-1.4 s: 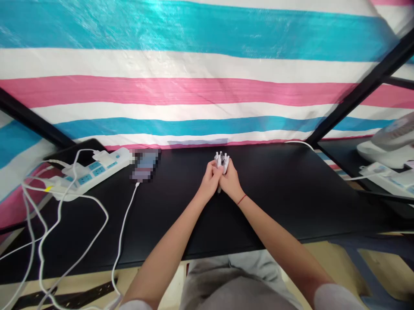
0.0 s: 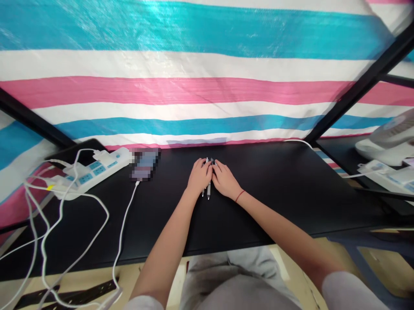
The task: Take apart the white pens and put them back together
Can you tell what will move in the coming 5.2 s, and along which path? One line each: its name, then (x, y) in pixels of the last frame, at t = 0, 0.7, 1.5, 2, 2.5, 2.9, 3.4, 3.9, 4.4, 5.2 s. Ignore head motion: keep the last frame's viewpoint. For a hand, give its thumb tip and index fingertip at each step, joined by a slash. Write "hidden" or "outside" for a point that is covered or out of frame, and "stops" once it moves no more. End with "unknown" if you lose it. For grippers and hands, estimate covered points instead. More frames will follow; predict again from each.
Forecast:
white pen: hidden (217, 176) (223, 179) (220, 161) (227, 162) stops
left hand: (210, 167)/(212, 162) (210, 163)/(212, 159) (213, 170)/(213, 165) (221, 162)/(223, 160) (226, 168)/(222, 164) (222, 166)/(220, 166) (216, 166)/(218, 165) (213, 161)/(217, 162) (213, 163)/(216, 160) (213, 162)/(212, 163)
right hand: (212, 174)/(209, 167) (208, 199)/(207, 175) (220, 180)/(221, 181) (220, 167)/(225, 164) (237, 154)/(237, 168) (234, 161)/(236, 170) (238, 162)/(238, 158) (240, 159)/(239, 157) (240, 157)/(241, 163) (240, 157)/(241, 166)

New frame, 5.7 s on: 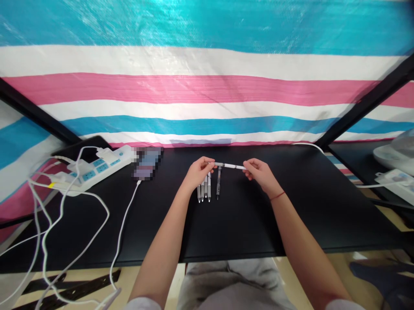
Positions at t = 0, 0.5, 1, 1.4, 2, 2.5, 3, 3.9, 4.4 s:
white pen: (230, 166) (229, 163) (230, 164) (230, 164) (245, 155) (242, 154) (233, 158) (230, 162) (229, 161)
left hand: (215, 164)/(214, 163) (215, 163)/(213, 163) (215, 162)/(213, 163) (214, 161)/(212, 162) (206, 158)/(204, 158) (207, 159)/(206, 157) (210, 160)/(209, 159) stops
right hand: (243, 162)/(245, 167) (244, 162)/(245, 161) (245, 160)/(244, 167) (244, 162)/(243, 164) (258, 157)/(260, 156) (257, 156)/(259, 153) (255, 158)/(254, 154) (248, 159)/(248, 165) (248, 160)/(247, 158)

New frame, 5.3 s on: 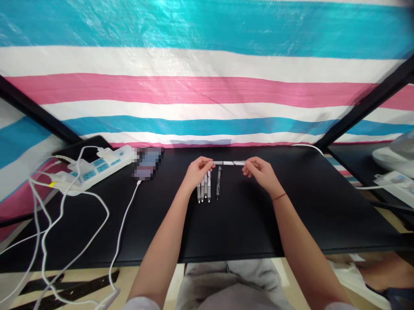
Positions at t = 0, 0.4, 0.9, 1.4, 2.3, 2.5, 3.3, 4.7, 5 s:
white pen: (229, 163) (229, 163) (230, 164) (230, 164) (242, 172) (241, 172) (241, 174) stops
left hand: (214, 162)/(212, 162) (214, 162)/(212, 162) (214, 162)/(213, 163) (215, 161)/(213, 165) (242, 184)/(240, 183) (242, 184)/(241, 182) (244, 186)/(241, 183) stops
right hand: (246, 163)/(245, 165) (246, 164)/(245, 166) (245, 165)/(244, 165) (243, 168)/(243, 165) (246, 163)/(248, 154) (244, 165)/(246, 154) (243, 165)/(244, 155) stops

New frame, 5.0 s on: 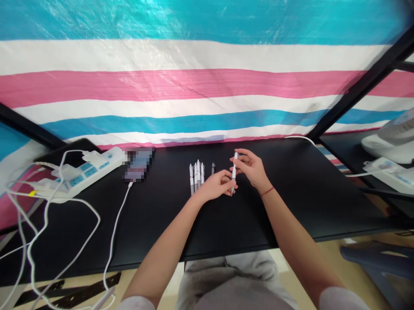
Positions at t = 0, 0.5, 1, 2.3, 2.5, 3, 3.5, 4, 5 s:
white pen: (234, 172) (234, 173) (233, 172) (228, 154) stops
dark gray translucent pen: (213, 170) (213, 170) (213, 170) (213, 170) (213, 177) (227, 164) (226, 164) (225, 162) (224, 160)
left hand: (238, 182)/(234, 180) (239, 183)/(234, 180) (238, 182)/(233, 180) (217, 173)/(209, 175) (216, 175)/(210, 177) (223, 171)/(221, 168) (220, 171)/(218, 175) (212, 164)/(215, 162) (209, 162)/(212, 158)
right hand: (235, 161)/(235, 151) (235, 162)/(235, 151) (233, 160)/(235, 150) (229, 162)/(234, 166) (230, 161)/(234, 166) (237, 154)/(237, 161) (237, 159)/(236, 159) (237, 158)/(236, 158) (238, 158)/(237, 154)

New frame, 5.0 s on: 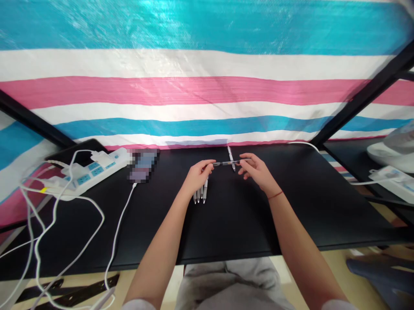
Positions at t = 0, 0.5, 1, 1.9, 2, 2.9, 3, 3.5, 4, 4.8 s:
dark gray translucent pen: (227, 164) (229, 160) (239, 155) (228, 161) (227, 161) (226, 162) (226, 162) (226, 162) (226, 164) (238, 173)
left hand: (212, 165)/(215, 161) (207, 162)/(210, 160) (203, 163)/(201, 157) (210, 165)/(208, 164) (210, 165)/(209, 165) (210, 163)/(209, 164) (210, 163)/(209, 164) (210, 164)/(209, 164) (211, 163)/(209, 168) (238, 183)/(237, 179)
right hand: (240, 162)/(240, 158) (246, 159)/(247, 158) (253, 155)/(252, 153) (248, 158)/(247, 155) (247, 158)/(246, 156) (247, 157)/(244, 161) (245, 159)/(245, 158) (245, 158)/(244, 165) (240, 163)/(239, 163) (240, 162)/(246, 156)

